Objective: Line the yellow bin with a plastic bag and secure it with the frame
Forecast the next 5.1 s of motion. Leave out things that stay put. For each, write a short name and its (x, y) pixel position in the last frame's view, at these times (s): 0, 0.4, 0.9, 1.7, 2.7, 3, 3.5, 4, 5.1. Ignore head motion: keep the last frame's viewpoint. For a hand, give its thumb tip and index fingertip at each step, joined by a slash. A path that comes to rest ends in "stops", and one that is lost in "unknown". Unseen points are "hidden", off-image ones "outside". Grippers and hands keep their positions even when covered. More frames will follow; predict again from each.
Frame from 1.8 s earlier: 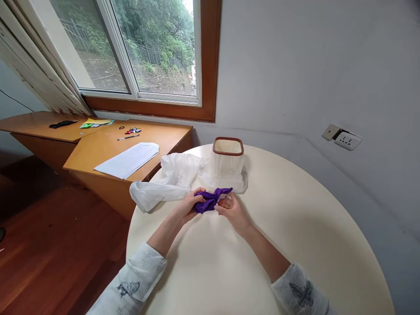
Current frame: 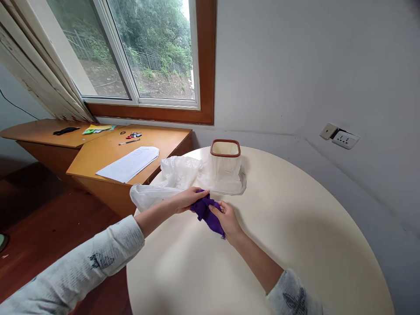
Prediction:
purple cloth: (208, 212) (211, 214) (207, 209) (199, 212) (189, 207) stops
small yellow bin: (225, 163) (225, 163) (225, 163) (225, 163) (227, 179) (227, 196) (230, 196) (231, 195) (246, 192)
brown bin rim frame: (225, 148) (225, 148) (225, 148) (225, 148) (228, 160) (229, 176) (230, 172) (235, 155) (308, 202)
white plastic bag with trash: (224, 177) (224, 177) (224, 177) (224, 177) (230, 194) (231, 212) (232, 214) (234, 215) (237, 214)
left hand: (211, 192)/(208, 198) (208, 207)/(209, 203) (201, 205)/(203, 190) (200, 201)/(203, 195) (214, 194)/(201, 166) (226, 203)/(202, 164) (228, 205)/(202, 167) (229, 205)/(205, 168) (232, 203)/(211, 167)
right hand: (210, 205)/(213, 207) (216, 203)/(215, 205) (213, 206)/(215, 205) (225, 197)/(220, 192) (232, 172)/(227, 174) (239, 192)/(232, 192) (243, 186)/(236, 185) (245, 185)/(236, 184) (310, 219)/(304, 217)

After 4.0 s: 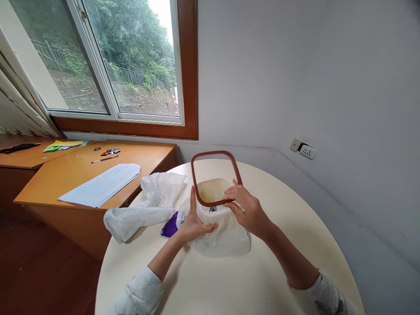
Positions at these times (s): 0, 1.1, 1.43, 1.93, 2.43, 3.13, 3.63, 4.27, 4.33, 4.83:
small yellow bin: (216, 213) (229, 210) (231, 213) (229, 229) stops
brown bin rim frame: (217, 179) (287, 211) (291, 219) (307, 242) stops
white plastic bag with trash: (221, 232) (225, 230) (224, 230) (219, 229) (218, 218) (224, 206) (223, 199) (226, 171) (225, 169) (222, 169)
left hand: (216, 223)/(191, 187) (219, 220)/(197, 184) (213, 225)/(201, 182) (196, 206)/(191, 205) (195, 190)/(191, 194) (167, 192)/(174, 180) (164, 216)/(178, 184) (185, 129)/(189, 135) (193, 124)/(198, 130) (233, 119)/(235, 130)
right hand: (229, 201)/(221, 201) (290, 227)/(285, 226) (293, 234)/(287, 232) (255, 215)/(256, 218) (251, 201)/(251, 204) (292, 198)/(283, 190) (291, 210)/(281, 201) (279, 138)/(281, 150) (269, 133)/(270, 142) (239, 120)/(233, 126)

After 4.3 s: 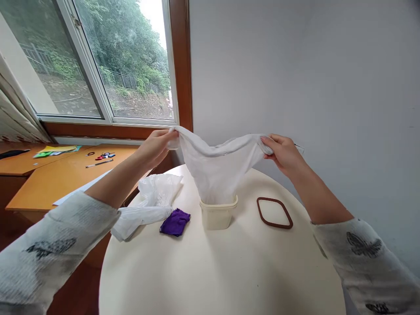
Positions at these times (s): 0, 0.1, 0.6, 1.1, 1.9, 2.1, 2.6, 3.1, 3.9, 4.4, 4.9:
small yellow bin: (218, 211) (218, 211) (218, 211) (218, 211) (218, 191) (213, 182) (210, 180) stops
white plastic bag with trash: (218, 167) (217, 166) (215, 166) (220, 168) (278, 153) (276, 169) (231, 195) (223, 222) (220, 224) (219, 225) (218, 226)
left hand: (181, 132)/(184, 137) (187, 127)/(192, 132) (222, 122)/(225, 132) (236, 130)/(237, 131) (216, 193)/(213, 193) (214, 184)/(213, 180) (243, 207)/(239, 185) (220, 210)/(222, 213) (209, 225)/(220, 218) (208, 229)/(220, 221) (209, 230)/(219, 223)
right hand: (261, 137)/(264, 147) (253, 133)/(254, 141) (226, 123)/(223, 128) (209, 160)/(210, 159) (285, 95)/(286, 105) (277, 117)/(279, 124) (227, 156)/(221, 158) (232, 165)/(230, 163) (223, 202)/(226, 204) (216, 212)/(216, 204) (217, 215)/(213, 210)

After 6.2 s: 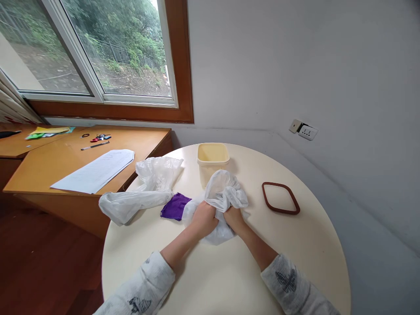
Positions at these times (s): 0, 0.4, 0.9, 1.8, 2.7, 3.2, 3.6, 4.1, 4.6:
white plastic bag with trash: (220, 213) (223, 212) (229, 209) (227, 222) (229, 218) (227, 212) (225, 206) (226, 201) (224, 207)
left hand: (212, 216)/(222, 209) (212, 213)/(223, 206) (227, 202)/(232, 189) (211, 184)/(230, 192) (202, 179)/(231, 188) (204, 182)/(226, 180) (199, 180)/(218, 178) (210, 190)/(217, 191) (216, 196)/(216, 204)
right hand: (219, 202)/(215, 194) (228, 188)/(231, 190) (251, 168)/(257, 172) (246, 172)/(254, 177) (240, 182)/(246, 187) (241, 181)/(237, 181) (245, 186)/(240, 183) (245, 198)/(243, 190) (230, 225)/(222, 216)

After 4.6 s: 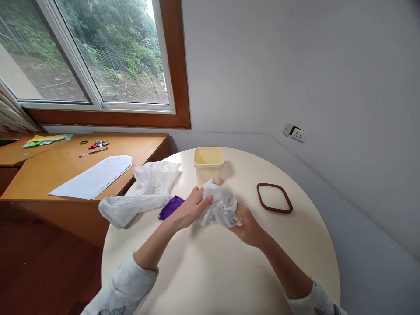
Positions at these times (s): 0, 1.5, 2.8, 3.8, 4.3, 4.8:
white plastic bag with trash: (218, 205) (210, 214) (214, 206) (208, 219) stops
left hand: (211, 195)/(210, 203) (215, 219)/(219, 212) (212, 211)/(205, 185) (202, 210)/(204, 209) (203, 222)/(208, 220) (203, 218)/(205, 215)
right hand: (224, 221)/(216, 213) (217, 212)/(219, 211) (218, 209)/(217, 205) (222, 209)/(217, 220) (220, 213)/(208, 218) (219, 212)/(208, 207)

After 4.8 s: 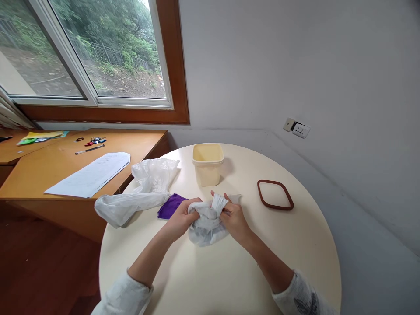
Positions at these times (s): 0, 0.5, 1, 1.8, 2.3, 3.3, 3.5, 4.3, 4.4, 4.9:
left hand: (202, 217)/(204, 214) (203, 208)/(198, 201) (205, 209)/(206, 206) (204, 206)/(206, 209) (205, 208)/(207, 209) (199, 210)/(200, 211) (198, 211)/(197, 214) (204, 210)/(199, 213) (202, 211)/(198, 212) (208, 211)/(206, 214)
right hand: (218, 211)/(206, 205) (210, 217)/(197, 198) (217, 209)/(209, 206) (210, 214)/(199, 199) (212, 214)/(201, 204) (208, 217)/(199, 201) (210, 218)/(198, 209) (209, 216)/(198, 205) (210, 215)/(198, 206) (212, 214)/(205, 216)

